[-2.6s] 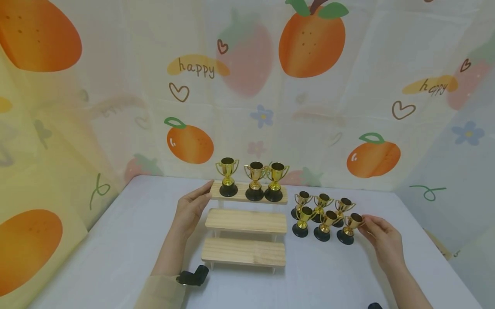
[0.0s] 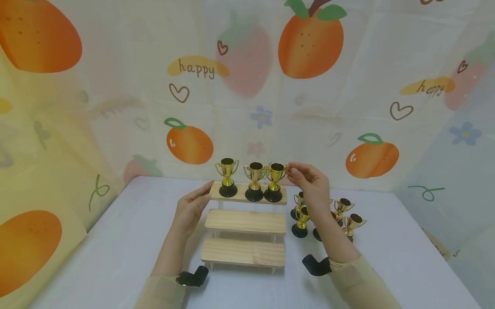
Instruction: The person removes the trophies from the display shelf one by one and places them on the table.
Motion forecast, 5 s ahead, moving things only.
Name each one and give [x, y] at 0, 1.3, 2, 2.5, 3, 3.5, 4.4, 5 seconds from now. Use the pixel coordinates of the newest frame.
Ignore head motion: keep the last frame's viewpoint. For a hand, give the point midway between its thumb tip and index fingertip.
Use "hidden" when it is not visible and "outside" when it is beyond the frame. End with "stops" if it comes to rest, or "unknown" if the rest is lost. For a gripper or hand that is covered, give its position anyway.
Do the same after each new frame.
small gold trophy with black base: [275, 182] [274, 182] [278, 183] [284, 185] [295, 187] [305, 191] [310, 209] [309, 219]
right hand: [285, 167] [280, 165] [284, 168] [292, 169] [305, 172] [315, 177] [320, 194] [318, 205]

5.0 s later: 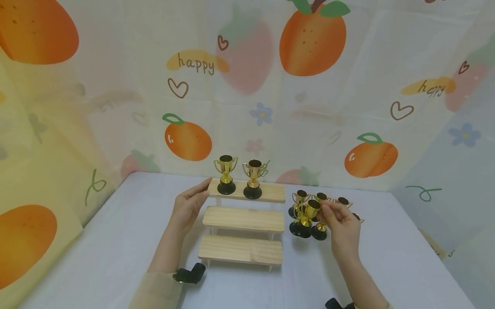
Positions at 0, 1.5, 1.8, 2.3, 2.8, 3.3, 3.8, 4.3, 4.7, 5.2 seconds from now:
small gold trophy with black base: [307, 218] [304, 234] [304, 236] [304, 238] [304, 239] [305, 239] [306, 239] [303, 242] stops
right hand: [316, 204] [308, 220] [308, 222] [307, 225] [307, 225] [308, 226] [309, 225] [310, 220] [314, 209] [298, 187]

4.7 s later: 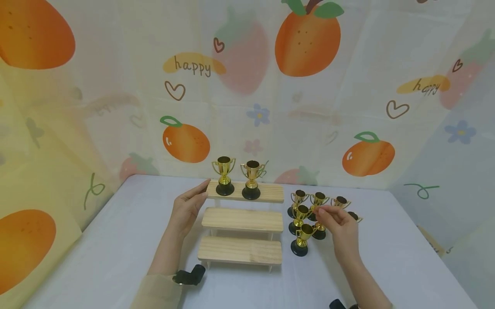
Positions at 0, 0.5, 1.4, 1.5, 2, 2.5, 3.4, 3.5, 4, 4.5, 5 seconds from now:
small rose-gold trophy with black base: [252, 180] [252, 180] [252, 180] [252, 180] [252, 181] [253, 180] [270, 183] [272, 184] [287, 190] [304, 196] [320, 203]
right hand: [313, 208] [296, 186] [251, 164] [249, 164] [244, 164] [247, 163] [266, 168] [268, 169] [282, 175] [302, 182] [318, 190]

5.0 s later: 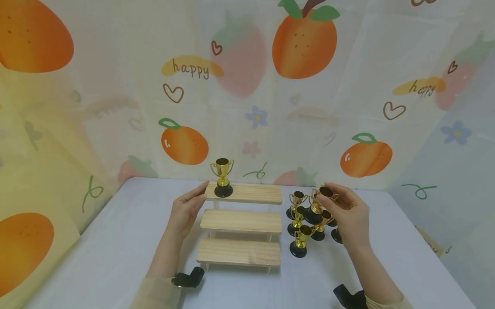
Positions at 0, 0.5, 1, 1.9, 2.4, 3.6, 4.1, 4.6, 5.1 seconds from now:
small rose-gold trophy with black base: [319, 204] [330, 212] [333, 221] [329, 235] [326, 239] [325, 242] [325, 243] [325, 243] [328, 241]
right hand: [317, 191] [327, 197] [331, 206] [326, 220] [321, 224] [320, 230] [320, 230] [321, 228] [327, 212]

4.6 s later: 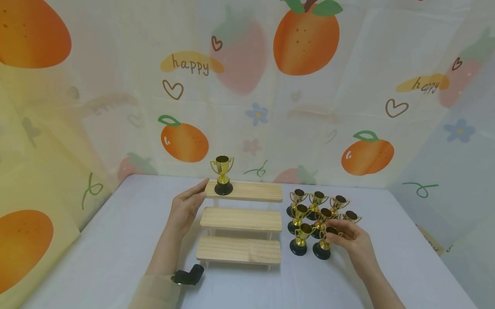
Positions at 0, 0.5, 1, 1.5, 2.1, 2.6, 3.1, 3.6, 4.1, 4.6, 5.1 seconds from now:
small gold trophy with black base: [223, 175] [223, 175] [223, 175] [223, 175] [223, 175] [223, 175] [223, 176] [224, 175] [236, 173] [250, 176] [266, 180]
right hand: [321, 227] [328, 211] [314, 198] [280, 188] [240, 165] [222, 160] [217, 161] [217, 160] [230, 158] [246, 161] [263, 165]

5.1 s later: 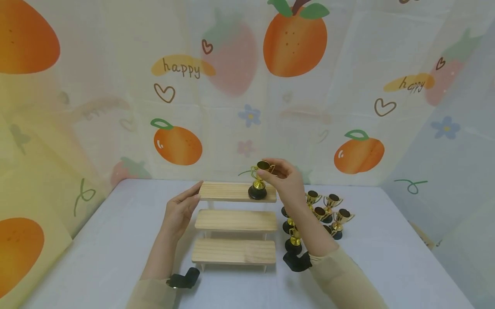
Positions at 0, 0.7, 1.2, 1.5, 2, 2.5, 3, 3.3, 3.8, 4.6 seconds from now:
small gold trophy with black base: [260, 180] [281, 182] [305, 186] [320, 195] [340, 203] [355, 216] [355, 228] [352, 233] [347, 239] [345, 243]
right hand: [256, 165] [279, 167] [304, 173] [320, 180] [340, 190] [355, 201] [354, 213] [349, 218] [345, 224] [341, 229]

